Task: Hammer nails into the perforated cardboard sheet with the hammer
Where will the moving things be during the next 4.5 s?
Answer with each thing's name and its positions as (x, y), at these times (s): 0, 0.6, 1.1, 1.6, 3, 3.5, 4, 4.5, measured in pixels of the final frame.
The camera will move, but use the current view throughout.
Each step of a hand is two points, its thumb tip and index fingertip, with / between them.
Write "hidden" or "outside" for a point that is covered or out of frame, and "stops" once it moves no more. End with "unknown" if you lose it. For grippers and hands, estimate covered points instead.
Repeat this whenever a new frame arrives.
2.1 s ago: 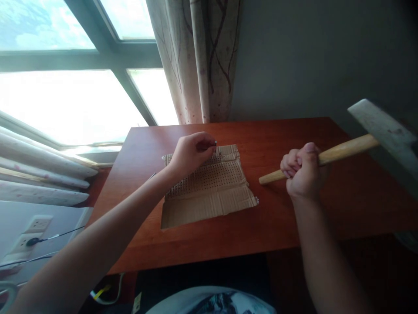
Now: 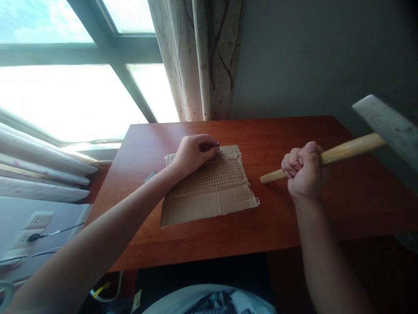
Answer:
wooden-handled hammer: (346, 150) (337, 145) (256, 142) (244, 143) (245, 144) (243, 143) (240, 149) (242, 149)
left hand: (218, 150)/(218, 149) (217, 151)/(218, 150) (217, 152)/(219, 151) (217, 152)/(219, 153) (216, 173)/(221, 161) stops
right hand: (309, 143)/(307, 168) (304, 138)/(302, 163) (252, 151)/(269, 162) (243, 148)/(267, 161) (245, 150)/(263, 163) (242, 151)/(258, 162) (240, 155)/(255, 166) (242, 154)/(257, 166)

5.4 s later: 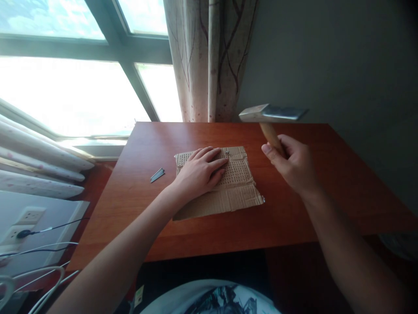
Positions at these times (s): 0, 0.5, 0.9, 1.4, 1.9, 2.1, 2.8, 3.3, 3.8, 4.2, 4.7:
wooden-handled hammer: (274, 140) (313, 140) (318, 143) (321, 144) (320, 143) (320, 143) (323, 144) stops
steel nail: hidden hidden hidden hidden hidden (159, 173) (210, 147) (225, 148) stops
left hand: (223, 171)/(229, 161) (223, 170)/(229, 161) (224, 170)/(229, 160) (190, 157)/(195, 145) (160, 171)/(157, 173) (161, 171)/(158, 175) (209, 151)/(205, 147) (225, 149)/(222, 148) stops
right hand: (264, 145)/(274, 157) (293, 133)/(290, 154) (298, 136)/(294, 155) (303, 138)/(298, 161) stops

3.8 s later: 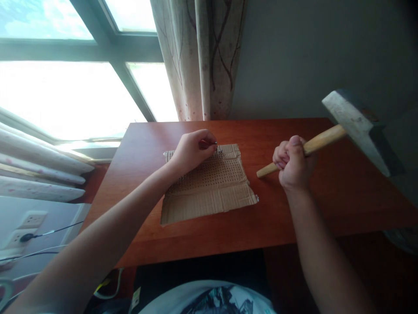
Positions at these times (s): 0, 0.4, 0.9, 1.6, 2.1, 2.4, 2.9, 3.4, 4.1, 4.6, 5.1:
wooden-handled hammer: (319, 141) (319, 142) (317, 142) (260, 142) (247, 138) (246, 137) (247, 138) (243, 144) (246, 139) (240, 144) (240, 145)
left hand: (216, 148)/(214, 147) (216, 149)/(215, 147) (215, 150)/(215, 149) (214, 152)/(216, 151) (215, 152)/(217, 151) (215, 152)/(217, 151) (215, 152)/(217, 151) (214, 153)/(216, 152) (212, 173)/(219, 162) stops
right hand: (294, 136)/(294, 159) (294, 136)/(294, 159) (292, 136)/(292, 159) (253, 150)/(261, 158) (246, 148)/(261, 156) (244, 147)/(260, 155) (245, 148)/(259, 156) (244, 151)/(257, 159) (244, 149)/(260, 157) (242, 153)/(253, 160) (240, 154)/(252, 161)

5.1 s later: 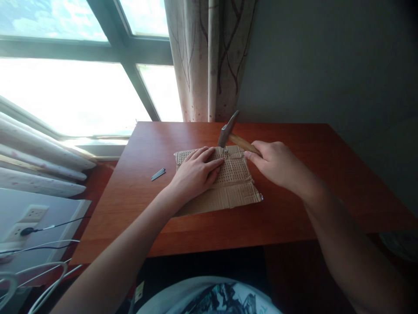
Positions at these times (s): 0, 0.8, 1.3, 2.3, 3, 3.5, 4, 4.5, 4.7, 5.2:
wooden-handled hammer: (246, 145) (249, 145) (303, 134) (302, 138) (302, 128) (283, 114) (285, 119) (287, 117) stops
steel nail: hidden hidden hidden hidden hidden hidden (160, 171) (151, 158) (155, 149) (222, 145)
left hand: (219, 170)/(224, 161) (218, 170)/(224, 162) (218, 170)/(224, 162) (162, 157)/(163, 150) (161, 169)/(160, 167) (160, 170)/(160, 172) (161, 170)/(161, 172) (152, 161)/(152, 158) (156, 152)/(155, 146) (222, 147)/(221, 147)
right hand: (246, 154)/(257, 161) (248, 153)/(258, 160) (286, 125)/(281, 147) (284, 132)/(284, 154) (288, 118)/(281, 142) (269, 112)/(268, 134) (269, 116)/(267, 138) (272, 115)/(269, 137) (273, 114)/(271, 137) (275, 112)/(272, 137)

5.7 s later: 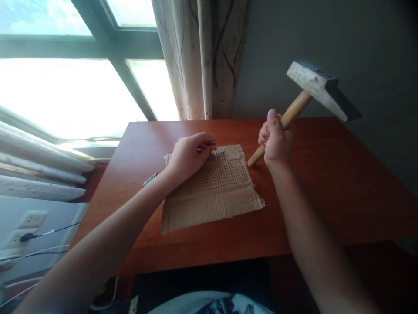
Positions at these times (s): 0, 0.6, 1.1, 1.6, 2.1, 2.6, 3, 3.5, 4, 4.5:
wooden-handled hammer: (293, 111) (293, 111) (296, 111) (291, 110) (264, 132) (257, 135) (254, 141) (249, 146) (253, 138) (246, 146)
left hand: (213, 148)/(214, 148) (213, 148)/(214, 148) (214, 150)/(215, 149) (214, 152)/(215, 152) (214, 153)/(217, 153) (214, 152)/(217, 153) (214, 153)/(217, 153) (213, 155)/(216, 153) (213, 168)/(218, 162) (212, 167)/(219, 162)
right hand: (274, 107)/(273, 135) (273, 107)/(273, 133) (275, 107)/(275, 132) (272, 108)/(272, 135) (248, 136)/(263, 148) (251, 144)/(275, 153) (249, 148)/(270, 156) (246, 153)/(264, 161) (249, 145)/(271, 155) (242, 154)/(260, 162)

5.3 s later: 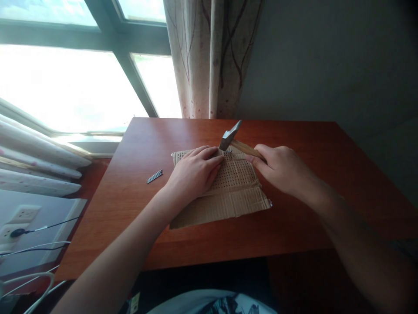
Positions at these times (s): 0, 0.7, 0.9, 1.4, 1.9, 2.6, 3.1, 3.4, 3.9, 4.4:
wooden-handled hammer: (250, 152) (318, 134) (320, 135) (321, 138) (322, 141) (325, 148) (324, 148) (324, 148) (331, 151) (330, 151)
steel nail: hidden hidden hidden hidden hidden hidden (157, 172) (155, 148) (222, 146) (222, 149)
left hand: (221, 166)/(227, 160) (221, 166)/(225, 160) (219, 164)/(224, 157) (154, 155)/(154, 150) (156, 174)/(155, 174) (159, 172)/(156, 175) (159, 171)/(155, 176) (156, 155)/(154, 149) (222, 149)/(220, 150) (220, 149)/(220, 149)
right hand: (248, 158)/(263, 166) (298, 125)/(296, 152) (299, 130)/(296, 156) (296, 132)/(294, 160) (296, 133)/(295, 158) (299, 138)/(295, 164) (296, 139)/(294, 165) (297, 139)/(293, 165) (302, 140)/(298, 167) (299, 141)/(297, 167)

